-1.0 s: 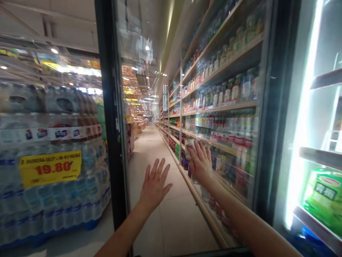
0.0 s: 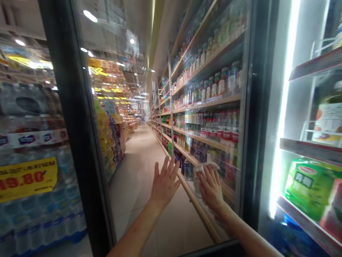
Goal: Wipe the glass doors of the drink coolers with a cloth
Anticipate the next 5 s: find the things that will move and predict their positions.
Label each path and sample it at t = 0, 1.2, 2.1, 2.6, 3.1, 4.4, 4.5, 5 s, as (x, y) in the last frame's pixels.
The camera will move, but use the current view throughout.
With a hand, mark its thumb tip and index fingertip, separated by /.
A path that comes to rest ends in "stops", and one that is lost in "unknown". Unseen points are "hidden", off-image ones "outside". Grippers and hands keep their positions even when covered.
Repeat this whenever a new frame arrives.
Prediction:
small whitish cloth: (207, 172) (232, 151) (222, 148) (196, 159) (208, 151) (219, 135) (217, 135) (199, 141)
left hand: (181, 178)/(179, 162) (182, 178)/(179, 162) (177, 167)/(171, 150) stops
right hand: (203, 178)/(197, 167) (222, 160)/(227, 147) (214, 158)/(215, 145) (199, 168)/(191, 158) (206, 160)/(201, 150) (206, 148)/(208, 135) (207, 147)/(210, 135) (196, 152)/(192, 140)

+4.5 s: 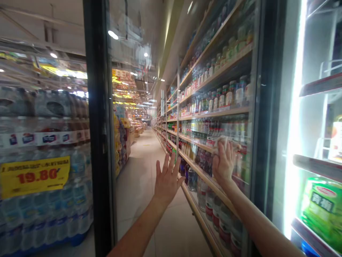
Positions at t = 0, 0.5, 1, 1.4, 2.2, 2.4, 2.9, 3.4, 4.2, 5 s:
small whitish cloth: (226, 146) (207, 151) (201, 155) (196, 155) (143, 132) (148, 134) (129, 116) (134, 101) (202, 117) (214, 121)
left hand: (185, 177)/(181, 159) (184, 176)/(180, 159) (185, 176)/(180, 159) (184, 176)/(180, 159) (153, 144)/(150, 131) (153, 144)/(154, 130) (143, 129)/(139, 115) (150, 114)/(147, 99) (202, 124)/(208, 114) (213, 129)/(221, 120)
right hand: (215, 158)/(219, 146) (204, 162)/(200, 150) (202, 166)/(195, 156) (195, 167)/(191, 155) (182, 156)/(178, 142) (184, 147)/(183, 131) (198, 137)/(200, 122) (219, 129)/(225, 115) (230, 131)/(236, 118) (228, 134)/(234, 120)

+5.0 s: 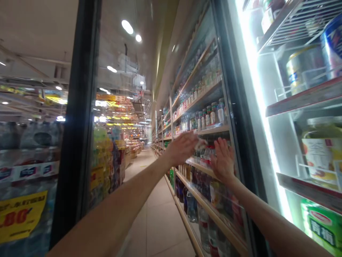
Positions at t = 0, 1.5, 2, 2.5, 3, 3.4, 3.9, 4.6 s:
small whitish cloth: (196, 143) (221, 191) (193, 181) (163, 201) (137, 242) (131, 243) (154, 191) (183, 194)
left hand: (195, 151)/(201, 141) (221, 204)/(228, 193) (189, 200)/(197, 188) (156, 215)/(166, 203) (127, 244)/(140, 234) (123, 239)/(137, 230) (150, 197)/(159, 187) (175, 196)/(186, 187)
right hand: (213, 154)/(215, 140) (251, 184)/(252, 167) (221, 202)/(220, 186) (195, 205)/(190, 191) (184, 213)/(175, 199) (184, 214)/(176, 200) (205, 196)/(199, 183) (228, 186)/(226, 171)

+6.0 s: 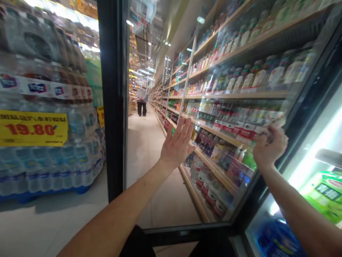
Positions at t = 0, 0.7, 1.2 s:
small whitish cloth: (273, 127) (200, 147) (224, 146)
left hand: (194, 147)/(193, 125) (191, 153)/(191, 135) (189, 154)/(189, 137)
right hand: (261, 136)/(264, 125) (202, 155)/(198, 144) (220, 154)/(219, 143)

